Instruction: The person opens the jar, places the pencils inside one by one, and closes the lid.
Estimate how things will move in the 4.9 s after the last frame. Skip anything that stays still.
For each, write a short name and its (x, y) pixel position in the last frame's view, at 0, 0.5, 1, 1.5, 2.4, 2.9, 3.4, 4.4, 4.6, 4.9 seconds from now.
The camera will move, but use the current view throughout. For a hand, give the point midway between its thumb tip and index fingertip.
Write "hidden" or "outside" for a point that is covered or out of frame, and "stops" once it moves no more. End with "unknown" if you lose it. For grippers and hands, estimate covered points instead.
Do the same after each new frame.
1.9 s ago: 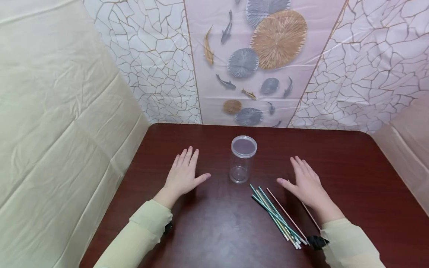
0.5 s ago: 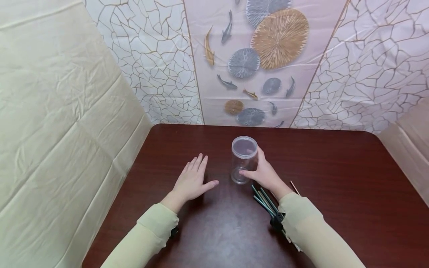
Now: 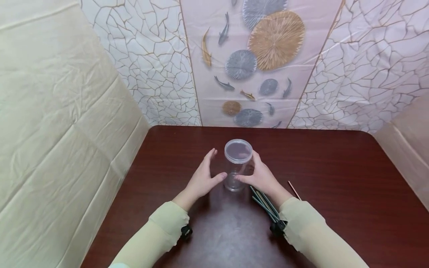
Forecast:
clear plastic jar: (237, 168) (234, 176) (232, 178) (228, 182) (229, 184) (229, 188) (229, 191) (230, 185) (229, 185) (229, 189)
round translucent jar lid: (239, 150) (239, 156) (242, 161) (252, 170) (252, 176) (254, 180) (254, 181) (253, 174) (254, 175) (255, 179)
left hand: (224, 160) (239, 166) (241, 169) (249, 174) (250, 178) (251, 181) (253, 182) (250, 179) (251, 180) (251, 183)
right hand: (245, 162) (244, 174) (255, 162) (248, 161) (248, 168) (248, 175) (249, 180) (256, 169) (253, 173) (253, 176)

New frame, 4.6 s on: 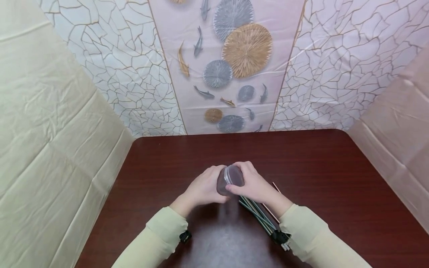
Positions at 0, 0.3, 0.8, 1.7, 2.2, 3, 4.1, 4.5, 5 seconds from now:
clear plastic jar: (212, 190) (212, 194) (211, 187) (209, 184) (209, 184) (215, 186) (218, 183) stops
round translucent jar lid: (235, 177) (236, 181) (235, 177) (233, 174) (231, 175) (231, 174) (239, 173) (241, 183) (239, 220)
left hand: (233, 183) (233, 186) (232, 181) (229, 177) (228, 178) (230, 179) (225, 174) (222, 174) (221, 173)
right hand: (234, 176) (233, 179) (235, 173) (234, 171) (235, 168) (235, 174) (239, 171) (240, 182) (238, 218)

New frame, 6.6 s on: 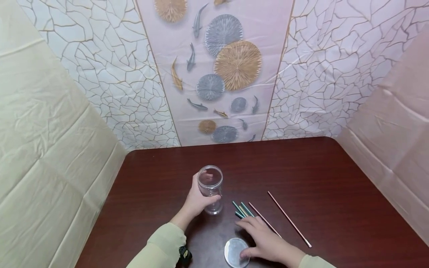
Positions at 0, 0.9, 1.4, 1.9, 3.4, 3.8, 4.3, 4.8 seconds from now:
red pencil: (289, 219) (289, 219) (289, 219) (292, 221) (250, 162) (239, 147) (235, 146) (220, 172)
right hand: (242, 237) (272, 201) (275, 203) (278, 202) (252, 144) (247, 132) (244, 134) (228, 158)

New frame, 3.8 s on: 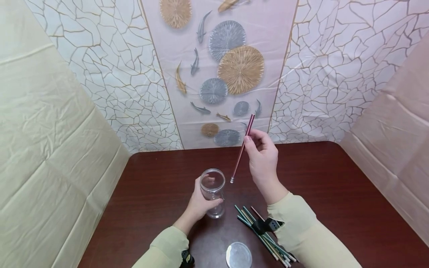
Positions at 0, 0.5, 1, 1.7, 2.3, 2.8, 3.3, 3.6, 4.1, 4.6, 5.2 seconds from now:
red pencil: (242, 149) (238, 149) (224, 175) (221, 187) (212, 190) stops
right hand: (250, 135) (247, 137) (231, 161) (227, 172) (229, 172) (253, 174) (270, 193) (267, 205) (262, 216) (259, 221) (262, 222)

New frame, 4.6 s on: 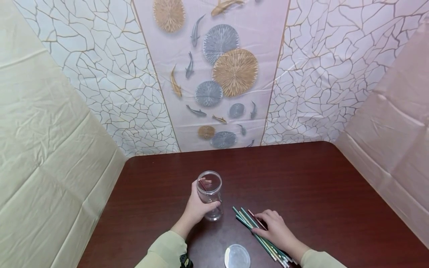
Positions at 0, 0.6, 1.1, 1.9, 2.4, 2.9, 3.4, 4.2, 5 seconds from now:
green pencil: (263, 232) (264, 232) (268, 224) (253, 180) (244, 167) (243, 156) (235, 157) (212, 179) (214, 191)
right hand: (257, 222) (259, 223) (261, 214) (249, 167) (245, 157) (249, 148) (242, 150) (223, 173) (222, 179)

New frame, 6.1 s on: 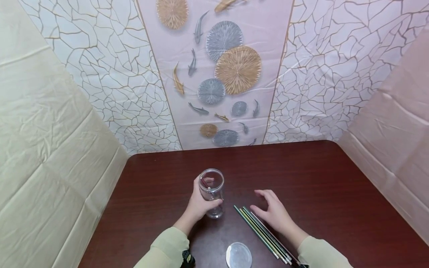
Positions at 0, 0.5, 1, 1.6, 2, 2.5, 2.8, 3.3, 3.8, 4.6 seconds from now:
teal pencil: (267, 233) (267, 233) (267, 233) (267, 233) (268, 232) (268, 230) (269, 226) (267, 200) (258, 170) (236, 162)
right hand: (257, 198) (260, 216) (260, 218) (259, 221) (260, 220) (261, 220) (263, 215) (268, 189) (266, 159) (247, 156)

